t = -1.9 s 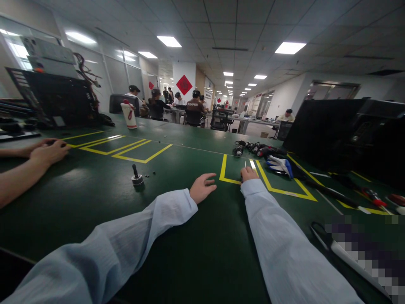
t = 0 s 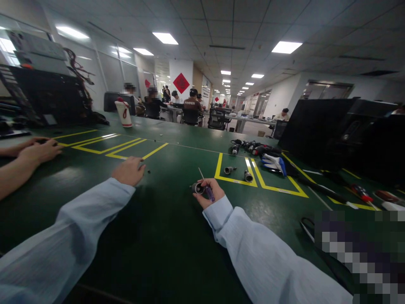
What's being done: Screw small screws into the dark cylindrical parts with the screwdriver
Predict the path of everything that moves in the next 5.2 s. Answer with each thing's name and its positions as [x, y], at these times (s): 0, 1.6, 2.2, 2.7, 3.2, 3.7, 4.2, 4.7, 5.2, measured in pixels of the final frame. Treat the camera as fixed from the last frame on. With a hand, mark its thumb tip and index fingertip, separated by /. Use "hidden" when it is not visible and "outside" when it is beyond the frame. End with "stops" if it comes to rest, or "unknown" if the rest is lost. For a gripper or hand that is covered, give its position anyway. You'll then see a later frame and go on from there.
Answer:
purple-handled screwdriver: [208, 189] hidden hidden [281, 180] [246, 195] [226, 215] [226, 215] [226, 216] [233, 207]
dark cylindrical part: [198, 187] [276, 182] stops
dark cylindrical part: [229, 171] [229, 171] [229, 171] [233, 169] [228, 200] hidden hidden hidden [227, 207]
left hand: [148, 166]/[147, 163] [271, 184]/[273, 185] [272, 185]/[273, 185] [233, 174]/[228, 166] [229, 205]/[228, 196] [186, 193]/[178, 198] [175, 169]/[176, 169] [208, 201]/[211, 200] [217, 217]/[224, 206]

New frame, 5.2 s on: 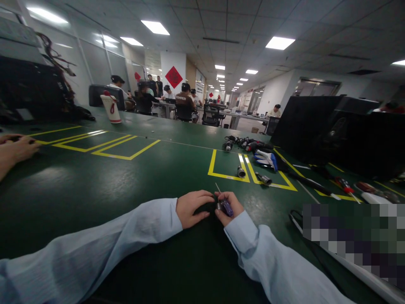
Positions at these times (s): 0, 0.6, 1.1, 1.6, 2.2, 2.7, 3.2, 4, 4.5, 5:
purple-handled screwdriver: [225, 203] [232, 200] [231, 201] [234, 204] [228, 210] [223, 207] [234, 202] [218, 224] [222, 212] [227, 215]
dark cylindrical part: [218, 203] [222, 213] [206, 210] [197, 189] [197, 187] [196, 183] [200, 188] [198, 193] [193, 189] [195, 190]
left hand: [208, 214]/[216, 202] [222, 223]/[226, 212] [203, 215]/[210, 206] [200, 199]/[196, 203] [197, 197]/[206, 190] [199, 188]/[199, 178] [200, 193]/[202, 180] [203, 194]/[202, 186] [198, 189]/[196, 183] [196, 192]/[196, 183]
right hand: [217, 212]/[219, 200] [222, 202]/[227, 196] [221, 200]/[221, 197] [225, 193]/[223, 204] [219, 198]/[219, 215] [216, 195]/[215, 210] [233, 192]/[226, 203] [210, 218]/[205, 222] [217, 199]/[216, 213] [216, 205]/[217, 221]

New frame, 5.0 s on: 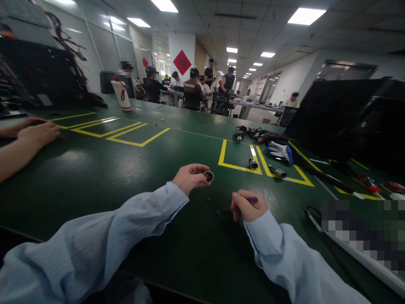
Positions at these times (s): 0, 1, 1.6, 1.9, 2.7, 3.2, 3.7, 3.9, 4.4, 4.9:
purple-handled screwdriver: [243, 204] [234, 212] [245, 211] [236, 198] [238, 203] [252, 206] [239, 212] [237, 214] [233, 215] [233, 218]
dark cylindrical part: [208, 177] [212, 181] [207, 181] [204, 175] [210, 177] [212, 181] [214, 185] stops
left hand: [209, 179]/[209, 170] [215, 184]/[214, 174] [211, 180]/[210, 175] [206, 175]/[205, 169] [211, 179]/[210, 170] [212, 183]/[214, 173] [217, 186]/[217, 177] [216, 185]/[216, 178] stops
right hand: [230, 193]/[231, 209] [225, 207]/[218, 209] [234, 202]/[225, 210] [230, 186]/[227, 198] [229, 192]/[230, 208] [246, 198]/[236, 207] [231, 205]/[225, 210] [228, 207]/[223, 212] [224, 210]/[221, 213] [224, 210]/[219, 213]

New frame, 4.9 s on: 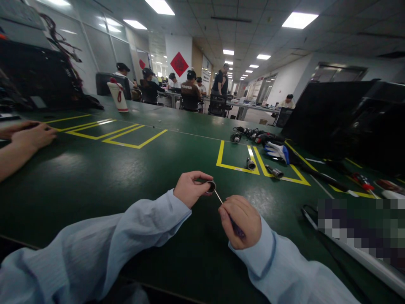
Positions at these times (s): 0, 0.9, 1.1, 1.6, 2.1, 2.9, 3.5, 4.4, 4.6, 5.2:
purple-handled screwdriver: [232, 220] [243, 212] [253, 201] [242, 207] [226, 203] [223, 184] [223, 183] [220, 181] stops
dark cylindrical part: [210, 187] [211, 181] [207, 178] [206, 182] [207, 183] [204, 176] [204, 174] [203, 174] stops
left hand: [214, 185]/[214, 180] [215, 187]/[214, 176] [213, 190]/[214, 173] [217, 191]/[211, 183] [214, 187]/[209, 187] [212, 178]/[206, 177] stops
right hand: [223, 213]/[219, 216] [233, 205]/[225, 208] [244, 193]/[236, 202] [230, 204]/[227, 202] [220, 200]/[216, 201] [220, 181]/[218, 184] [219, 180]/[217, 183] [220, 179]/[218, 181] [222, 178]/[220, 180] [223, 178]/[220, 180]

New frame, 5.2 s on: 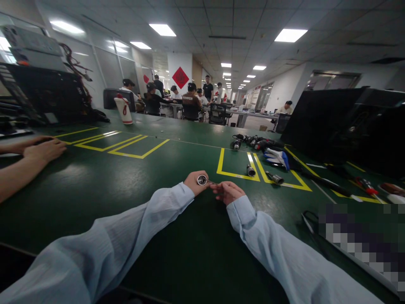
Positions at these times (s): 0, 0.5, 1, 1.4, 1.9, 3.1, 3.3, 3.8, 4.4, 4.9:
purple-handled screwdriver: [218, 187] [221, 195] [219, 190] [219, 188] [219, 190] [218, 186] [223, 181] [241, 172] [253, 167] [252, 168]
dark cylindrical part: [201, 180] [204, 184] [201, 181] [201, 181] [202, 184] [212, 186] [217, 179] [237, 171] stops
left hand: [211, 185]/[206, 184] [211, 189]/[207, 188] [214, 187]/[206, 185] [212, 186]/[206, 185] [212, 187]/[207, 186] [214, 192]/[221, 176] [213, 189]/[215, 166] [216, 192]/[218, 175] [217, 193]/[220, 179] [217, 194]/[220, 181]
right hand: [222, 185]/[219, 187] [214, 192]/[211, 196] [220, 185]/[219, 189] [221, 186]/[219, 189] [221, 187]/[219, 190] [210, 190]/[211, 186] [217, 182]/[217, 180] [239, 174]/[238, 170] [247, 169]/[251, 165] [246, 172]/[249, 168]

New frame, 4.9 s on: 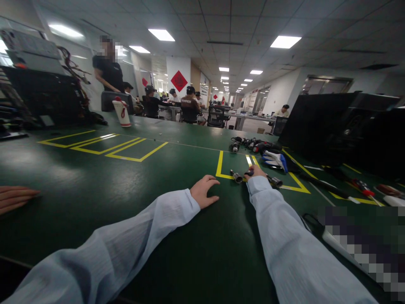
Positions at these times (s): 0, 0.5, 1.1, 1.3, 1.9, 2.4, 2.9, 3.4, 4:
purple-handled screwdriver: [251, 171] [243, 173] [221, 200] [222, 201] [235, 200] [237, 204] [233, 199] [239, 201] [229, 213]
dark cylindrical part: [247, 177] [242, 174] [210, 204] [210, 201] [204, 196] [204, 189] [207, 192] [206, 193] [204, 195]
left hand: [217, 198]/[220, 184] [216, 194]/[218, 176] [208, 213]/[218, 198] [205, 211]/[216, 199] [206, 206]/[212, 196] [208, 196]/[206, 184] [211, 200]/[212, 186] [209, 197]/[210, 186] [209, 195]/[209, 189]
right hand: [245, 175]/[248, 171] [232, 172]/[239, 171] [209, 208]/[215, 200] [215, 209]/[216, 200] [225, 194]/[223, 198] [228, 191]/[230, 209] [223, 191]/[227, 206] [229, 193]/[227, 202] [218, 208]/[216, 214]

